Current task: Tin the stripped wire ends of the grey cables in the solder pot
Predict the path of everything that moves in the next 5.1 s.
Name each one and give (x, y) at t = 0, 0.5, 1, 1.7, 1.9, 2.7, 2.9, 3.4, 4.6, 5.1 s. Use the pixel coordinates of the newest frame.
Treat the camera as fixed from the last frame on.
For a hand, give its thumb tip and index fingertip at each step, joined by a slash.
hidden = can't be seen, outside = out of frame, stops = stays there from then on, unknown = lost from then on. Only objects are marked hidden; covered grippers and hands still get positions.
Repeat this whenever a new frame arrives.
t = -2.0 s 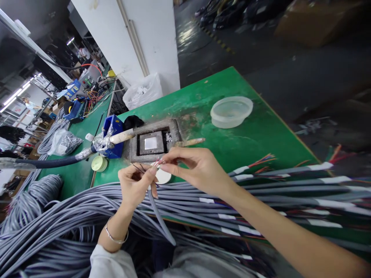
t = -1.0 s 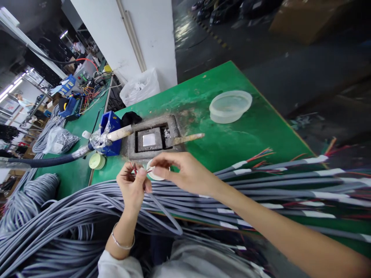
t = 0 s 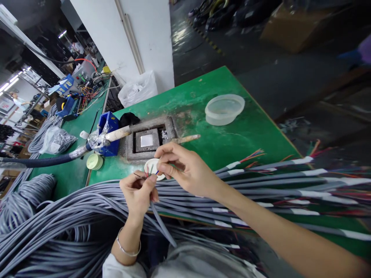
grey cable with stripped wire ends: (161, 222) (163, 216) (160, 214) (158, 215) (160, 218) (146, 203) (145, 202) (154, 180) (146, 205) (139, 186)
left hand: (156, 172)/(153, 184) (154, 172)/(150, 180) (150, 171)/(146, 181) (149, 171)/(145, 183) (154, 171)/(147, 183) (151, 168)/(148, 172) (150, 167)/(147, 171) (147, 141)/(146, 144) (153, 157)/(146, 164) (145, 148)/(139, 154)
right hand: (156, 164)/(156, 160) (154, 165)/(154, 171) (153, 166)/(153, 173) (156, 164)/(155, 171) (156, 163)/(152, 160) (167, 148)/(165, 150) (169, 146)/(167, 149) (186, 129)/(184, 135) (175, 137)/(175, 143) (174, 136)/(171, 141)

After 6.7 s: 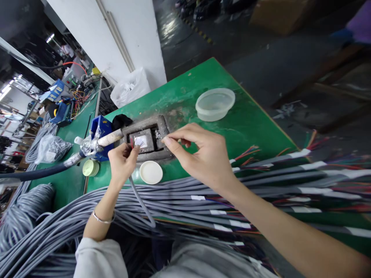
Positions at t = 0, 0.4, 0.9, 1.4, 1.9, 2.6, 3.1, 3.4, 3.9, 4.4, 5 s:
grey cable with stripped wire ends: (141, 202) (143, 228) (155, 268) (173, 250) hidden hidden hidden hidden hidden hidden hidden
grey cable with stripped wire ends: hidden hidden hidden hidden (212, 228) (145, 208) (132, 201) (138, 193) (141, 189) (141, 187) (142, 186)
left hand: (139, 145)/(134, 156) (135, 165)/(137, 173) (151, 198)/(154, 206) (247, 273)/(247, 260) (215, 226)/(223, 221) (162, 203)/(160, 200) (147, 183)/(148, 183) (151, 180)/(153, 177) (153, 176)/(154, 174) (154, 173)/(156, 172) (156, 173)/(157, 173)
right hand: (166, 139)/(163, 145) (149, 167)/(144, 166) (154, 175)/(156, 171) (260, 204)/(251, 198) (320, 234)/(301, 229) (168, 193)/(171, 199) (145, 188)/(143, 194) (149, 173)/(147, 178) (151, 169)/(150, 174) (154, 170)/(157, 176) (159, 172)/(159, 178)

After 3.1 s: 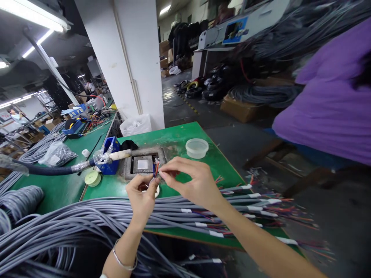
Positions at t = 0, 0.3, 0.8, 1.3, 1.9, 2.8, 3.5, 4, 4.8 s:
grey cable with stripped wire ends: (148, 185) (152, 183) (153, 182) (153, 181) (154, 180) (157, 181) (158, 181) (160, 181) (154, 195)
left hand: (159, 176)/(158, 179) (161, 176)/(161, 176) (162, 175)/(162, 175) (163, 173)/(163, 174) (164, 174)/(164, 175) (167, 175)/(165, 177) (168, 176)/(165, 180) (171, 177)/(168, 181) (165, 177)/(161, 179)
right hand: (163, 171)/(160, 176) (164, 167)/(161, 171) (164, 166)/(162, 170) (166, 168)/(166, 172) (169, 169)/(167, 174) (168, 167)/(163, 169) (167, 166)/(163, 168) (167, 167)/(164, 169) (164, 168)/(165, 173)

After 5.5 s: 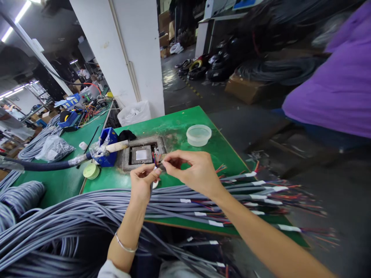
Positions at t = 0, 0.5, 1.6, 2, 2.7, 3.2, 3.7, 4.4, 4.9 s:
grey cable with stripped wire ends: (151, 187) (150, 193) (138, 190) (140, 193) (136, 186) (136, 187) (136, 187) (137, 189) (135, 186)
left hand: (164, 169)/(160, 168) (153, 164)/(149, 166) (143, 170)/(138, 173) (146, 172)/(144, 174) (139, 157)/(139, 158) (140, 157)/(140, 157) (141, 156)/(141, 156) (146, 168)/(144, 169) (141, 156)/(140, 157)
right hand: (164, 161)/(161, 165) (158, 164)/(158, 169) (167, 153)/(166, 157) (165, 154)/(164, 159) (170, 151)/(169, 156) (171, 150)/(171, 156) (174, 148)/(173, 154) (176, 146)/(176, 153) (176, 147)/(175, 153)

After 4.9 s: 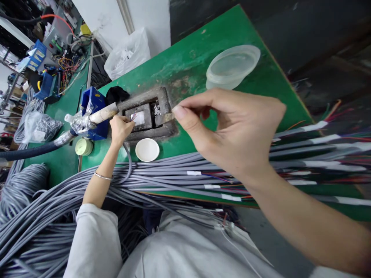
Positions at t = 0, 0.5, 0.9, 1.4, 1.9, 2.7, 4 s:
grey cable with stripped wire ends: (130, 160) (130, 160) (129, 173) (129, 183) (122, 161) (135, 186) (135, 187)
left hand: (132, 123)/(132, 125) (133, 123)/(132, 125) (134, 128)/(125, 141) (140, 142)/(132, 150) (139, 148)/(138, 154) (147, 148)/(146, 154) (140, 145)/(139, 151)
right hand: (177, 109)/(174, 121) (184, 105)/(179, 118) (173, 108)/(172, 120) (152, 139)/(148, 138) (150, 146)/(146, 150) (145, 143)/(142, 143) (151, 136)/(154, 147)

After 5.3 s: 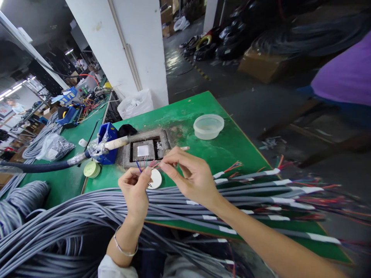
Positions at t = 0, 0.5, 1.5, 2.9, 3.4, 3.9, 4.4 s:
left hand: (150, 166)/(147, 179) (145, 167)/(141, 179) (147, 170)/(140, 179) (148, 174)/(139, 182) (149, 175)/(139, 183) (151, 176)/(142, 185) (149, 174)/(143, 184)
right hand: (162, 163)/(163, 172) (177, 152)/(174, 159) (162, 170)/(158, 174) (163, 173)/(159, 176) (163, 176)/(158, 179) (161, 175)/(164, 178) (173, 160)/(181, 158)

